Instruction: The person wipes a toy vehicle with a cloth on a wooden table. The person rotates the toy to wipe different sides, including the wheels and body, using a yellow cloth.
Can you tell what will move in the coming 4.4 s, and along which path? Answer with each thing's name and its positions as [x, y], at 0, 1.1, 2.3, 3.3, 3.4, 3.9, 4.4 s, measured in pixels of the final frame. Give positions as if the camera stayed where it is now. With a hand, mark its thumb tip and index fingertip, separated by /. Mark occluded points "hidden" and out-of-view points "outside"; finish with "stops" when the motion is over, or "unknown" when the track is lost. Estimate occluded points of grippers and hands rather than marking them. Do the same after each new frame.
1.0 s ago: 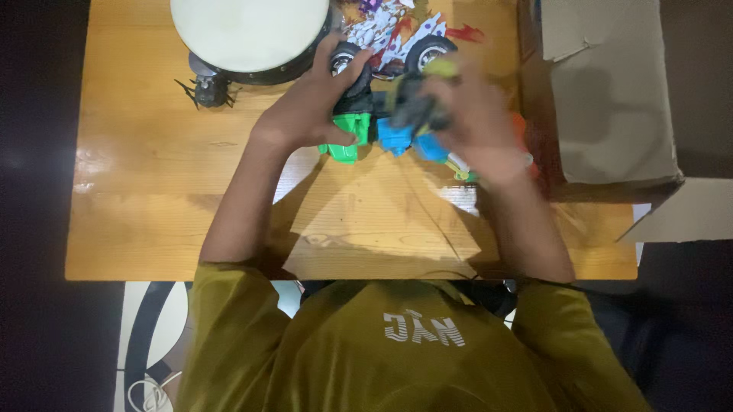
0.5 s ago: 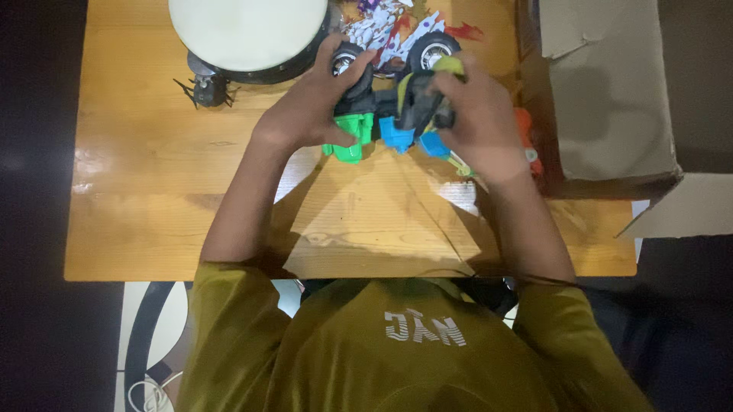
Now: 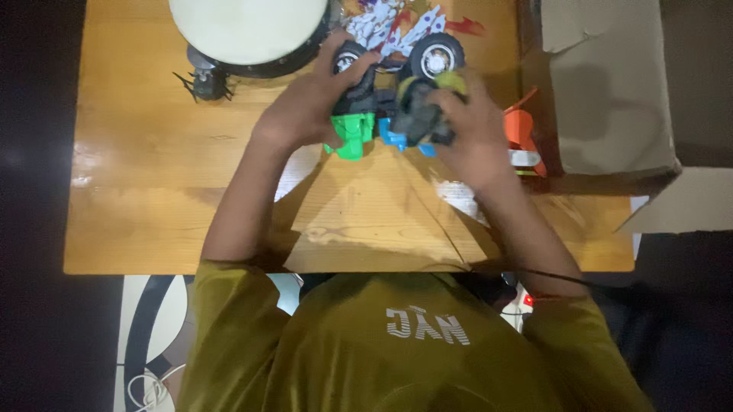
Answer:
yellow and gray cloth: [426, 106] [370, 124] [393, 127] [416, 107] [412, 107] [395, 155] [395, 197]
left hand: [337, 148]/[378, 54] [336, 152]/[374, 59] [349, 163]/[325, 78] [344, 176]/[325, 88] [358, 175]/[337, 89] [382, 188]/[403, 162] [367, 231]/[394, 189]
right hand: [426, 141]/[423, 103] [393, 158]/[382, 121] [419, 150]/[411, 118] [414, 138]/[421, 100] [409, 142]/[425, 89] [408, 185]/[409, 126] [566, 152]/[528, 136]

